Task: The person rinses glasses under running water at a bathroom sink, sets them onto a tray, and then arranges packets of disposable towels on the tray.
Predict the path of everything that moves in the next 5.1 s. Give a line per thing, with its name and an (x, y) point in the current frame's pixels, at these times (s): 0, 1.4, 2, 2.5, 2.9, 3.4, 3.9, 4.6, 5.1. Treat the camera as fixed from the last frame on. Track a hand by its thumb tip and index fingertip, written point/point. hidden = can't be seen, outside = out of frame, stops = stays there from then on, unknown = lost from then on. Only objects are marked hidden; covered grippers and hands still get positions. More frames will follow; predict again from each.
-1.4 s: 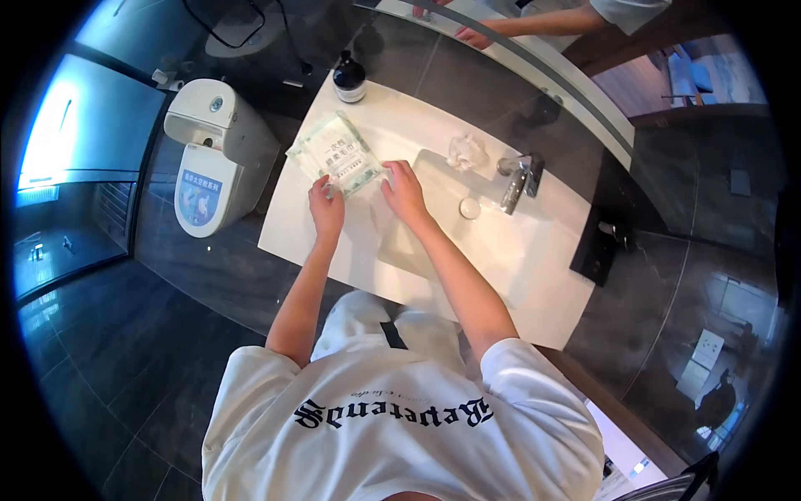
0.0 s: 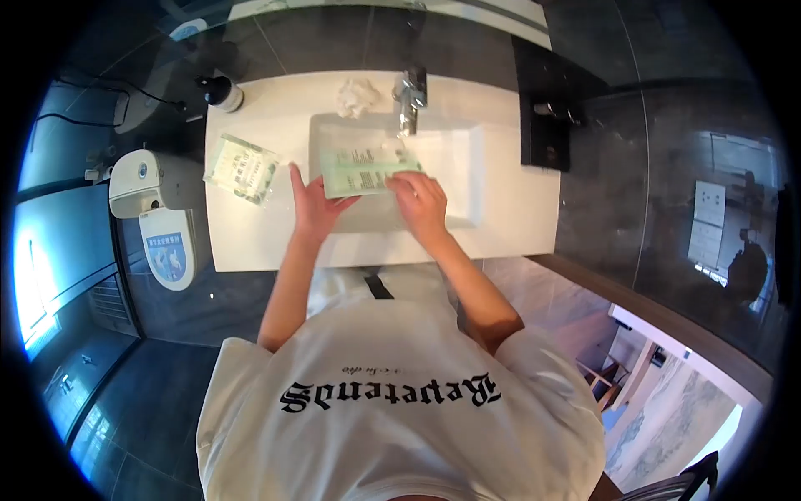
green and white disposable towel packet: (370, 172) (373, 189) (418, 181) (425, 190) (460, 174) (472, 161) (467, 158) (420, 198) (465, 162)
left hand: (298, 165)/(338, 164) (369, 194)/(367, 185) (405, 195)/(401, 159) (417, 203)/(412, 177) (372, 191)/(368, 186) (368, 190)/(368, 189) (393, 185)/(397, 196) (403, 203)/(405, 198) (368, 198)/(368, 198)
right hand: (400, 188)/(392, 179) (406, 186)/(411, 182) (431, 182)/(430, 172) (444, 188)/(444, 182) (481, 176)/(483, 169) (483, 180)/(486, 173) (466, 187)/(463, 178) (438, 190)/(438, 183) (459, 183)/(466, 179)

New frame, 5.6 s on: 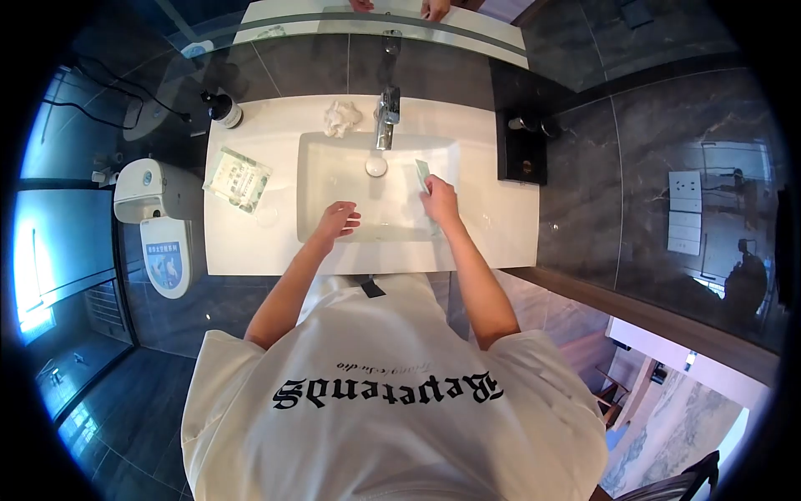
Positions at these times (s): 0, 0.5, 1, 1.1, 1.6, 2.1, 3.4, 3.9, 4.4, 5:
green and white disposable towel packet: (425, 185) (399, 197) (385, 202) (384, 206) (383, 207) (391, 206) (414, 221) (493, 201) (520, 204) (514, 175)
left hand: (352, 204)/(354, 206) (351, 205)/(354, 208) (365, 202)/(354, 196) (374, 213)/(369, 208) (371, 215)/(372, 210) (374, 218)/(374, 210) (394, 210)/(396, 204) (492, 203)/(486, 195) (501, 181)/(502, 191) (503, 171)/(496, 161)
right hand: (421, 195)/(427, 187) (420, 189)/(425, 184) (398, 197)/(400, 190) (399, 198)/(402, 190) (403, 213)/(406, 204) (401, 215)/(404, 204) (471, 205)/(484, 183) (516, 234)/(516, 208) (546, 223)/(548, 215) (536, 178)/(536, 178)

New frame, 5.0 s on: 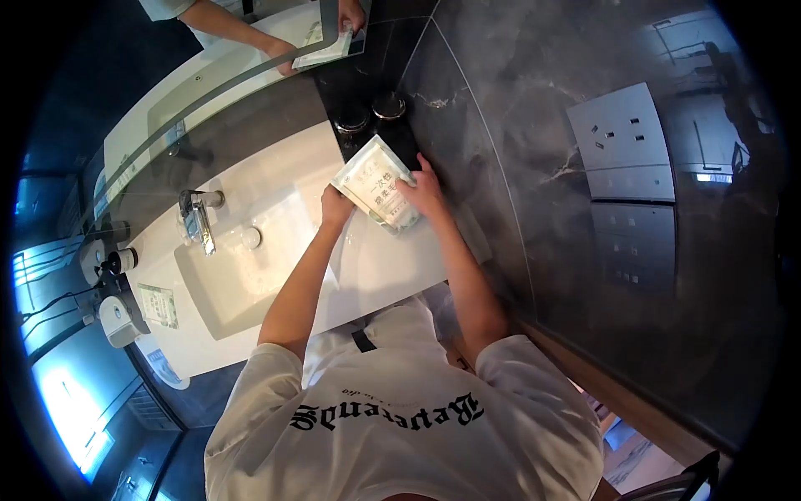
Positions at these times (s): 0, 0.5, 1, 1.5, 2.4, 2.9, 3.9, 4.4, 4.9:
green and white disposable towel packet: (379, 184) (380, 186) (380, 184) (382, 184) (431, 149) (408, 122) (416, 125) stops
left hand: (356, 191)/(348, 181) (359, 191)/(350, 185) (357, 194)/(349, 187) (349, 190)/(340, 182) (423, 175)/(417, 159) (415, 146)/(413, 130) (352, 202)/(346, 188) (354, 183)/(339, 163) (360, 183)/(345, 163)
right hand: (395, 183)/(404, 178) (395, 184)/(401, 178) (397, 185)/(403, 177) (403, 189)/(408, 179) (444, 193)/(448, 187) (408, 167)/(429, 151) (403, 206)/(412, 191) (389, 182)/(390, 188) (396, 182)/(397, 187)

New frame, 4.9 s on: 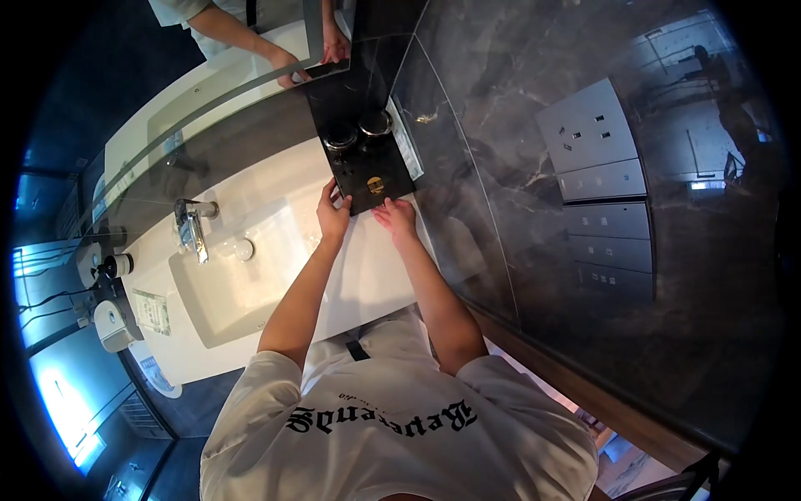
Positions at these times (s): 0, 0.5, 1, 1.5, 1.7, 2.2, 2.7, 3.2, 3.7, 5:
green and white disposable towel packet: (151, 312) (151, 312) (151, 312) (151, 312) (151, 312) (151, 312) (150, 313) (162, 314) (188, 296) (267, 274)
left hand: (349, 198)/(335, 178) (348, 196)/(334, 176) (331, 243)/(316, 222) (245, 323)/(224, 308) (212, 340)/(194, 329) (169, 344)/(162, 340) (157, 336)/(151, 336) (160, 337)/(159, 333) (179, 326)/(174, 318) (198, 316)/(195, 307)
right hand: (385, 197)/(387, 202) (383, 195)/(382, 200) (374, 230)/(380, 223) (287, 296)/(285, 280) (250, 314)/(246, 302) (187, 321)/(180, 312) (156, 308)/(149, 296) (164, 310)/(161, 303) (184, 304)/(183, 293) (257, 270)/(264, 259)

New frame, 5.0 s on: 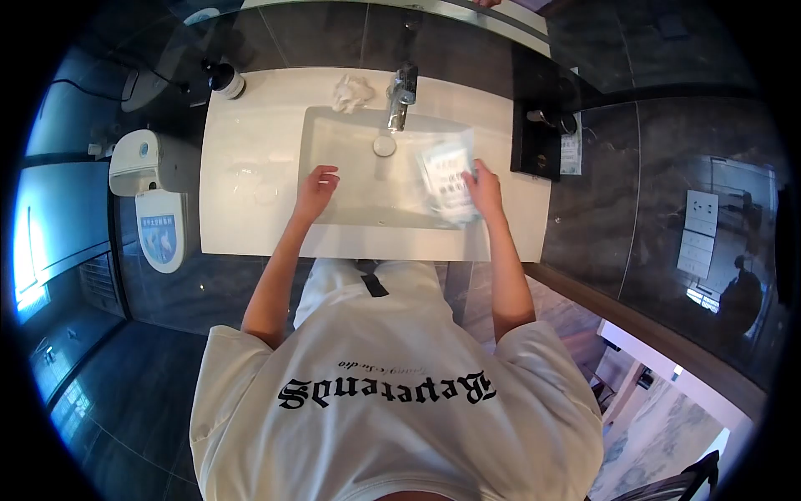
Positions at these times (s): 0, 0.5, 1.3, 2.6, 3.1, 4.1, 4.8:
green and white disposable towel packet: (451, 178) (413, 182) (391, 195) (379, 192) (389, 197) (379, 189) (382, 185)
left hand: (333, 180)/(334, 168) (379, 190)/(376, 190) (362, 206)/(362, 192) (349, 200)/(343, 208) (360, 199)/(355, 206) (339, 182)/(340, 182) (345, 191)/(341, 188)
right hand: (460, 169)/(465, 164) (425, 176)/(427, 167) (424, 191)/(430, 184) (412, 187)/(406, 185) (418, 195)/(422, 195) (421, 181)/(416, 170) (417, 184)/(418, 180)

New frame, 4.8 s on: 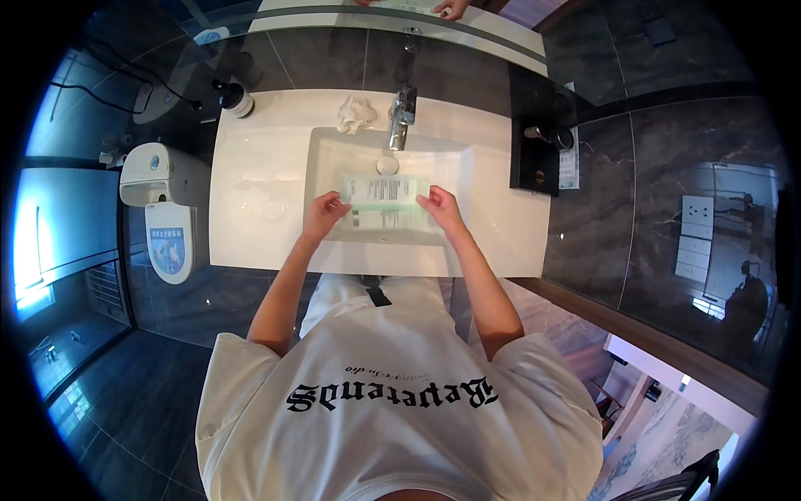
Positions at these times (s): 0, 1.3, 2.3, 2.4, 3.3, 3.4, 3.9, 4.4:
green and white disposable towel packet: (384, 203) (411, 208) (556, 219) (548, 214) (537, 194) (537, 194) (535, 193) (554, 192)
left hand: (349, 209)/(345, 205) (383, 208)/(385, 206) (542, 243)/(550, 229) (521, 205)/(515, 197) (517, 185)/(513, 168) (518, 185)/(514, 168) (519, 185)/(513, 169) (516, 183)/(508, 172)
right hand: (418, 202)/(419, 197) (440, 211)/(440, 199) (559, 224)/(558, 208) (557, 220)/(555, 205) (551, 189)/(548, 188) (551, 189)/(548, 188) (550, 189)/(547, 188) (564, 195)/(565, 189)

